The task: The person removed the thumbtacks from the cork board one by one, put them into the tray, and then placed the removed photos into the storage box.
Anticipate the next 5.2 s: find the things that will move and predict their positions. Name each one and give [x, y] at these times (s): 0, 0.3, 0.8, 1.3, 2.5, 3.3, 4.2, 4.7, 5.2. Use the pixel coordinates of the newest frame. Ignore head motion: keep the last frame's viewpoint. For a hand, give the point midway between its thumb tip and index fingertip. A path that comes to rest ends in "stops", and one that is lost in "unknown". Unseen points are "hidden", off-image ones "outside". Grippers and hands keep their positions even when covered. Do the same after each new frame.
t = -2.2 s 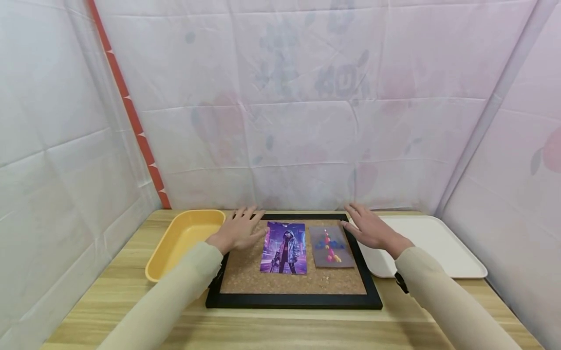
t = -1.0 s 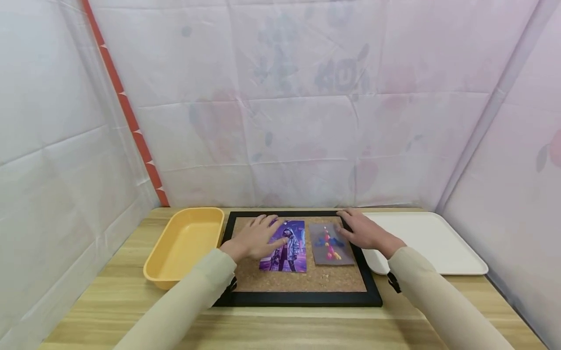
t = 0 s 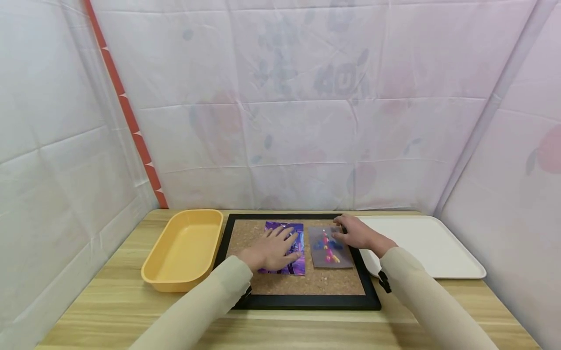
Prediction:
left hand: [305, 246] [310, 249] [318, 254] [320, 258] stops

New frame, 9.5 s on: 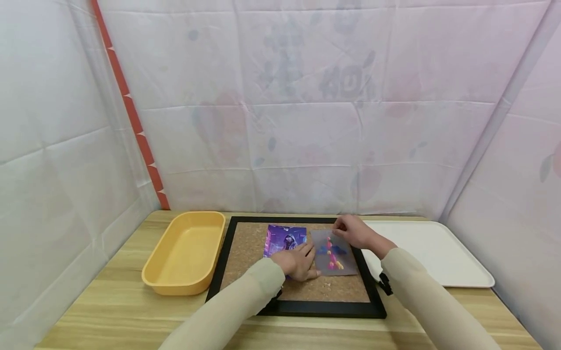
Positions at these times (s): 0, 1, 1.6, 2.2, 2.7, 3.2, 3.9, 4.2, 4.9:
small metal thumbtack: [333, 230] [350, 232] [360, 234] [366, 238] [369, 239] [373, 239] [375, 240] stops
right hand: [339, 233] [357, 235] [367, 237] [373, 240] [378, 242] [382, 241] [385, 242] stops

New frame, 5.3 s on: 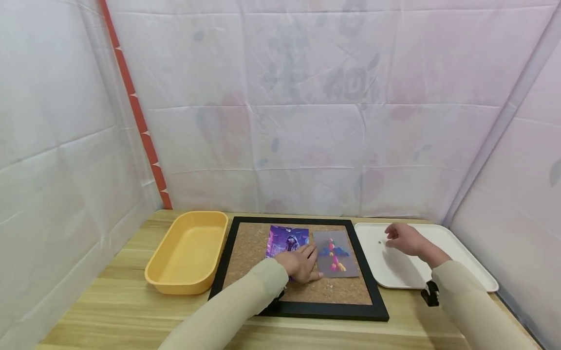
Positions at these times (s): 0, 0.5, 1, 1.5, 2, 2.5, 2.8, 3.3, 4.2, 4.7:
right hand: [395, 241] [376, 235] [363, 236] [357, 235] [355, 235] [353, 243] [355, 245] stops

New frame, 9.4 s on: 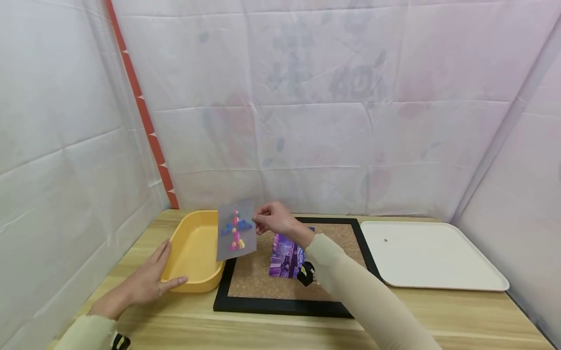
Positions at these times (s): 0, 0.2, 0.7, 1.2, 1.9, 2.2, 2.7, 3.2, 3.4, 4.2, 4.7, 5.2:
gray photo of colorful toy blocks: [237, 229] [231, 229] [212, 231] [205, 237] [197, 245] [196, 244] [196, 245] [195, 247] [194, 249] [195, 254] stops
right hand: [256, 222] [251, 222] [232, 223] [225, 231] [215, 240] [216, 241] [216, 242] [214, 243] [217, 244] [208, 253] [215, 264] [227, 272]

